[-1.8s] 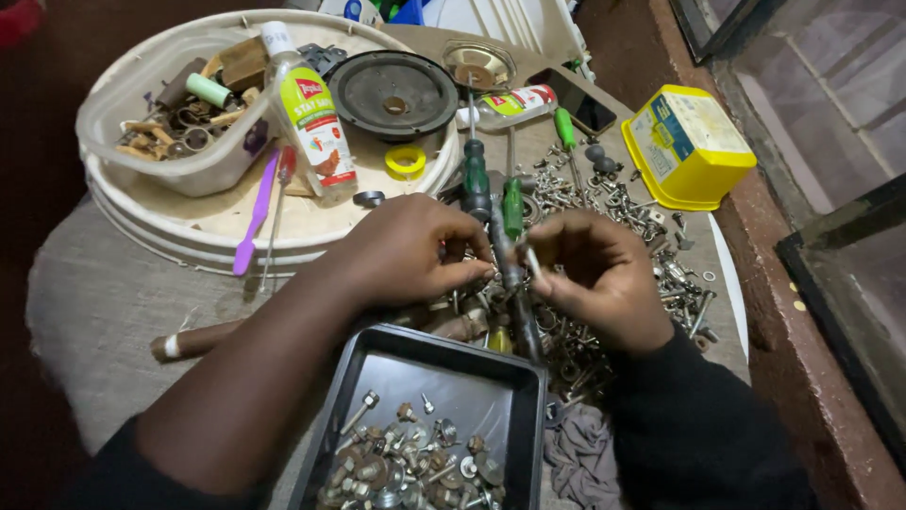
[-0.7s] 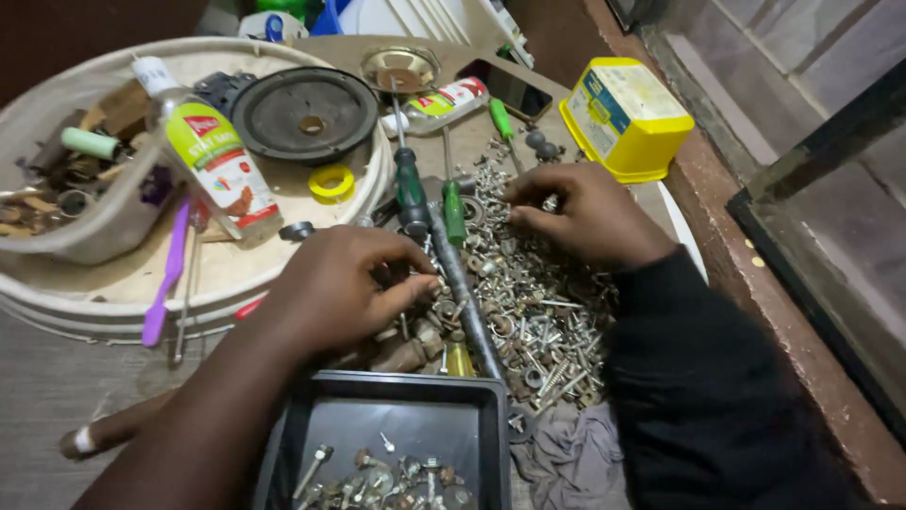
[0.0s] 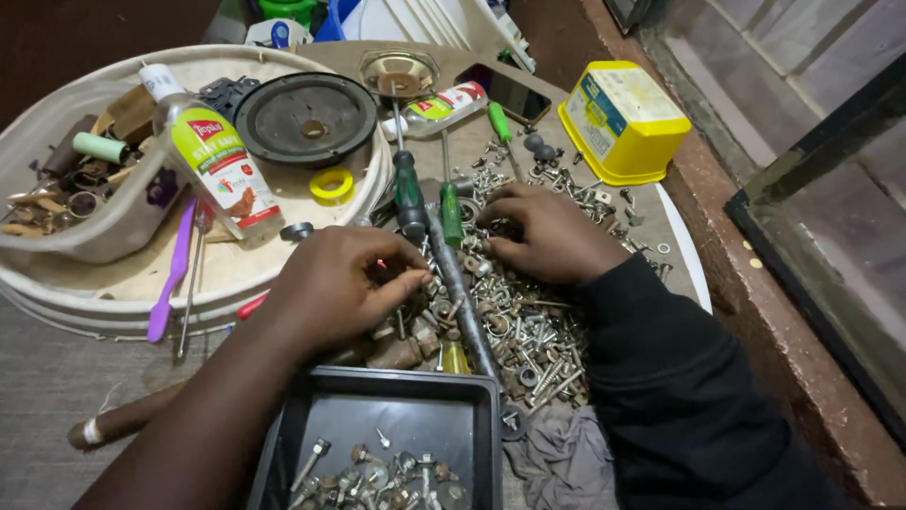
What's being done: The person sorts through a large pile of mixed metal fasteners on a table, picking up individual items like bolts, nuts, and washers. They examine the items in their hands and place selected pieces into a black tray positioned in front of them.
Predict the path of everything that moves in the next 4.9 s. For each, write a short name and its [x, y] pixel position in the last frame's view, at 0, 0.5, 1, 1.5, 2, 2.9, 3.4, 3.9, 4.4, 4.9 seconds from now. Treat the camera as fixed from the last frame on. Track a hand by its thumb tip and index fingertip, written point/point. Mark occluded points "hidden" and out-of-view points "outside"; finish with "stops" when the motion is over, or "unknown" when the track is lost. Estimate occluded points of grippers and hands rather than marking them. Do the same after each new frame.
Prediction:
small silver screw: [428, 275] [431, 279] [435, 283] [426, 272] [417, 251] [420, 258] [421, 261] [422, 253] [422, 243] [426, 243]
small metal nut: hidden hidden hidden hidden hidden hidden hidden [455, 227] [434, 239] [438, 241]
left hand: [421, 277]/[425, 269] [424, 280]/[426, 273] [427, 282]/[426, 274] [416, 273]/[422, 264] [412, 255]/[414, 248] [415, 261]/[417, 255] [416, 262]/[416, 255] [421, 266]/[426, 222] [423, 248]/[431, 233] [421, 247]/[432, 237]
right hand: [486, 245]/[482, 228] [493, 246]/[482, 222] [494, 246]/[484, 222] [545, 178]/[536, 161] [530, 194]/[520, 182] [503, 212]/[493, 202] [487, 233]/[491, 227] [464, 223]/[456, 225] [449, 241]/[439, 229] [445, 251]/[436, 231]

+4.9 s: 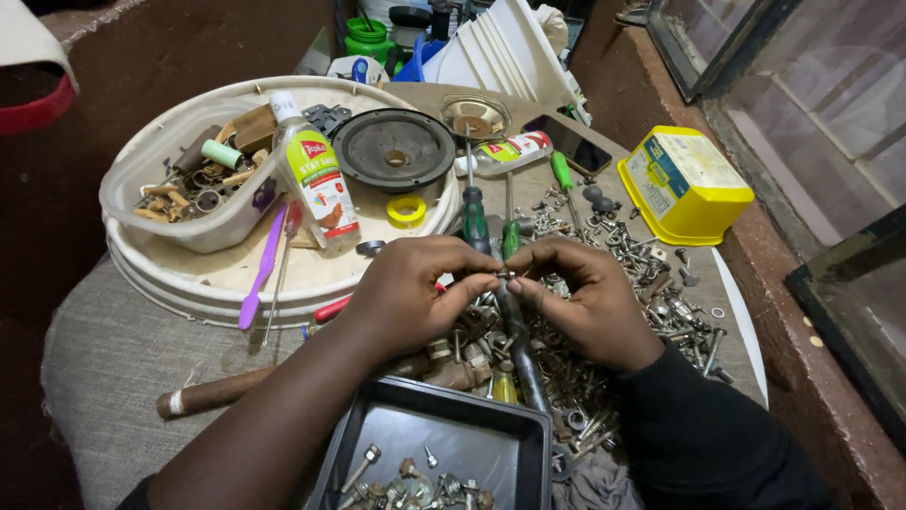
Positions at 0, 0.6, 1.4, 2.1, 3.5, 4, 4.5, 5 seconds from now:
left hand: [496, 278]/[505, 270] [495, 280]/[504, 272] [490, 282]/[499, 277] [500, 302]/[501, 297] [512, 288]/[522, 262] [498, 307]/[514, 279] [503, 302]/[512, 292] [506, 306]/[514, 293]
right hand: [513, 285]/[508, 265] [508, 270]/[496, 265] [510, 276]/[500, 267] [505, 288]/[495, 280] [632, 203]/[627, 212] [634, 230]/[625, 217] [591, 312]/[581, 244] [596, 264]/[595, 243]

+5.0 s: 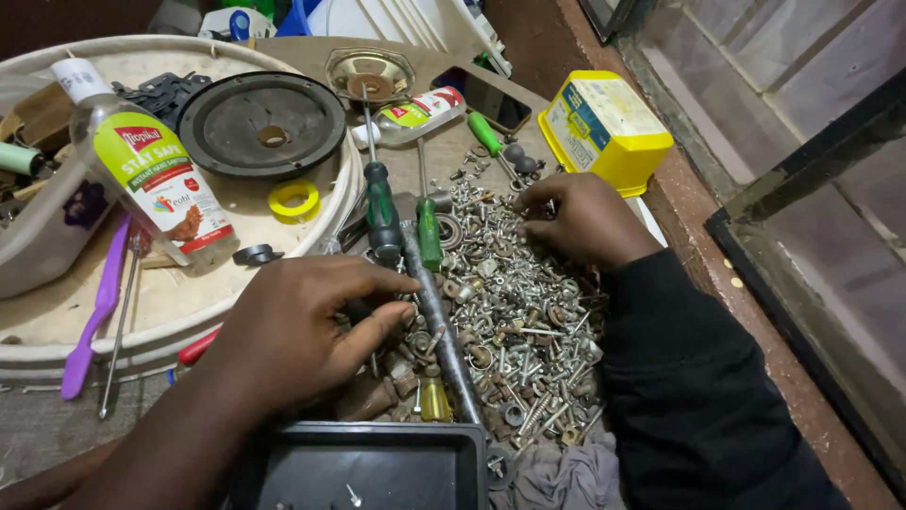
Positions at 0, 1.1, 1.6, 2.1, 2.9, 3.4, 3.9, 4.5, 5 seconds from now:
rusty bolt: hidden hidden hidden hidden hidden hidden [587, 252] [518, 280] [420, 276]
left hand: [413, 313]/[421, 294] [410, 313]/[417, 294] [406, 316]/[420, 292] [396, 320]/[409, 295] [397, 317]/[406, 291] [395, 320]/[408, 293] [397, 324]/[409, 297] [412, 331]/[423, 295] [424, 318]/[425, 260]
right hand: [520, 234]/[518, 210] [530, 239]/[521, 212] [529, 364]/[512, 279] [524, 266]/[523, 248] [556, 251]/[550, 212] [557, 260]/[555, 217] [613, 250]/[603, 234] [527, 268]/[514, 262] [439, 259]/[418, 273]

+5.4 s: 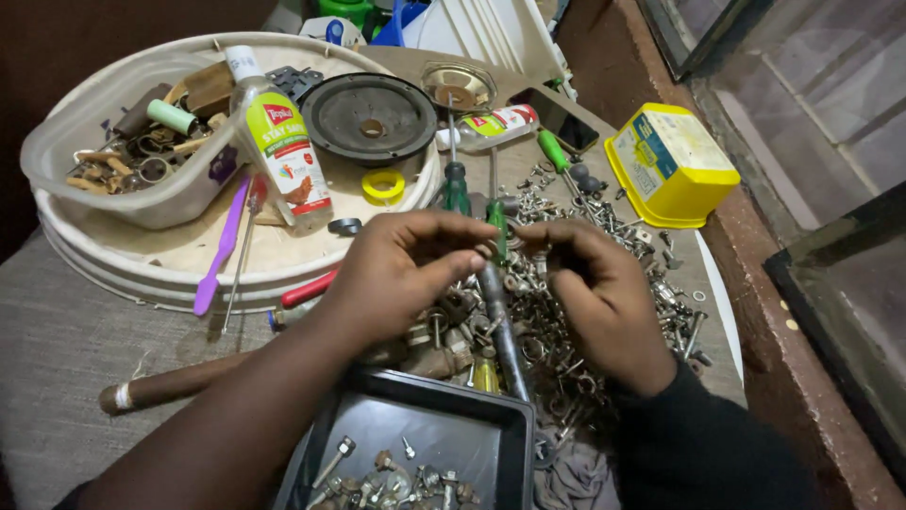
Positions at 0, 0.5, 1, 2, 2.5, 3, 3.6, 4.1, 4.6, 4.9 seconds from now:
rusty bolt: [484, 249] [474, 224] [479, 238] [483, 253] [456, 225] [465, 222] [483, 246] [491, 245] stops
left hand: [483, 261]/[493, 227] [461, 231]/[483, 207] [467, 239]/[498, 220] [473, 245]/[488, 239] [446, 218]/[461, 208] [451, 220]/[465, 212] [471, 243]/[483, 230] [477, 247]/[487, 234] stops
right hand: [557, 265]/[526, 236] [523, 265]/[514, 253] [547, 248]/[539, 223] [501, 275]/[503, 259] [481, 354]/[471, 292] [436, 342]/[428, 323] [500, 273]/[507, 241] [505, 260]/[514, 242] [518, 251]/[510, 236] [514, 257]/[514, 235]

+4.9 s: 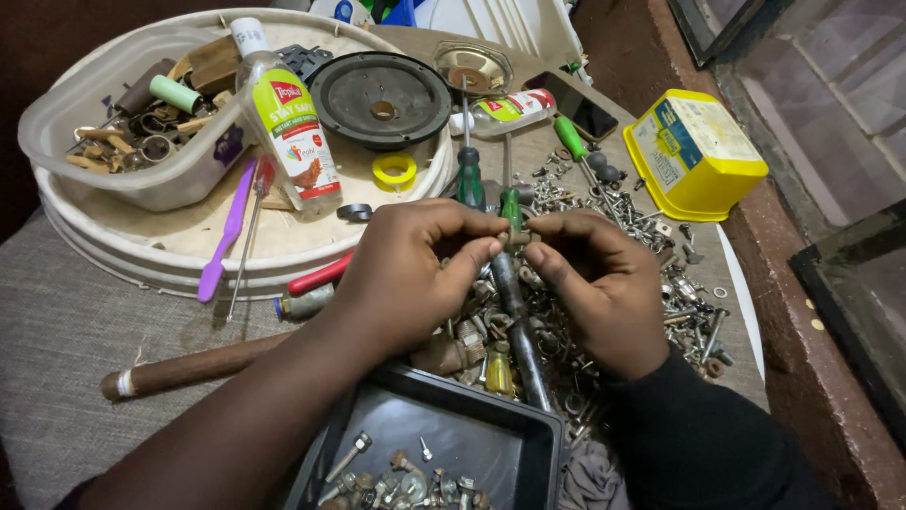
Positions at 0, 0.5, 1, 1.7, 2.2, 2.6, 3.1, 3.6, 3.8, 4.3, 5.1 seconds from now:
rusty bolt: [512, 239] [514, 244] [512, 238] [512, 236] [514, 235] [518, 250] [519, 256] [519, 258] [515, 254] [510, 246] [507, 268]
left hand: [497, 243]/[506, 230] [498, 248]/[509, 235] [495, 238]/[503, 226] [497, 245]/[504, 223] [497, 245]/[503, 227] [508, 260]/[516, 245] [507, 257]/[521, 257] [504, 258]/[520, 262] [496, 249]/[511, 225] [502, 262]/[503, 253] [493, 260]/[466, 288]
right hand: [534, 250]/[534, 227] [537, 244]/[526, 237] [534, 252]/[526, 222] [527, 261]/[535, 234] [530, 256]/[533, 232] [546, 246]/[541, 259] [538, 248]/[562, 288] [517, 264]/[534, 245] [520, 272]/[525, 246] [524, 265]/[537, 233] [516, 283]/[511, 281]

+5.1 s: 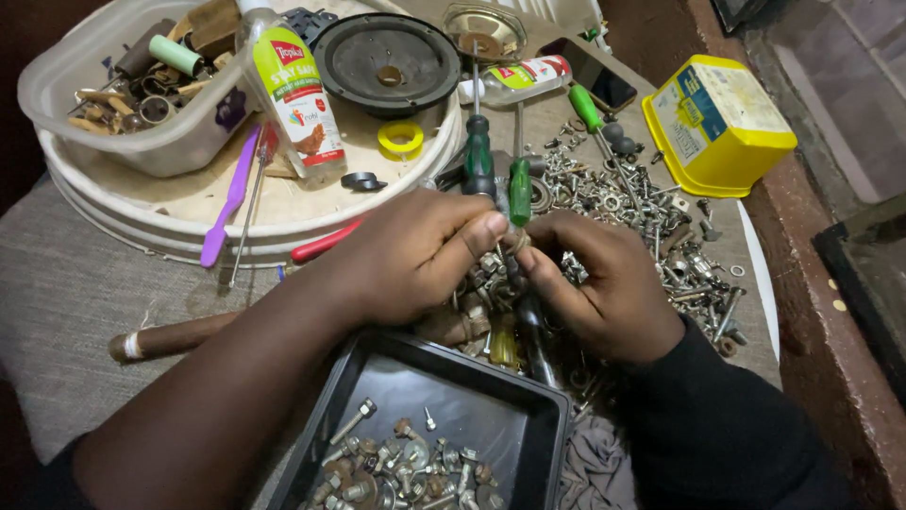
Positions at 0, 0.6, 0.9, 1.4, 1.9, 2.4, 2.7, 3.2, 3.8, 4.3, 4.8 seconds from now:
rusty bolt: [515, 238] [522, 238] [526, 239] [517, 228] [548, 195] hidden hidden hidden hidden hidden hidden
left hand: [500, 228]/[472, 258] [506, 231]/[478, 255] [509, 237]/[478, 255] [501, 218]/[469, 248] [493, 257]/[482, 236] [457, 280]/[446, 263] [479, 234]/[473, 234] [479, 195]/[501, 191] [479, 201]/[504, 205] [471, 189]/[488, 188] [486, 216]/[495, 193]
right hand: [524, 253]/[519, 252] [535, 253]/[521, 242] [539, 252]/[529, 262] [536, 241]/[514, 225] [560, 217]/[564, 198] [536, 256]/[545, 222] [551, 230]/[550, 216] [580, 246]/[564, 224] [578, 241]/[575, 227] [575, 309]/[560, 277] [584, 273]/[591, 251]

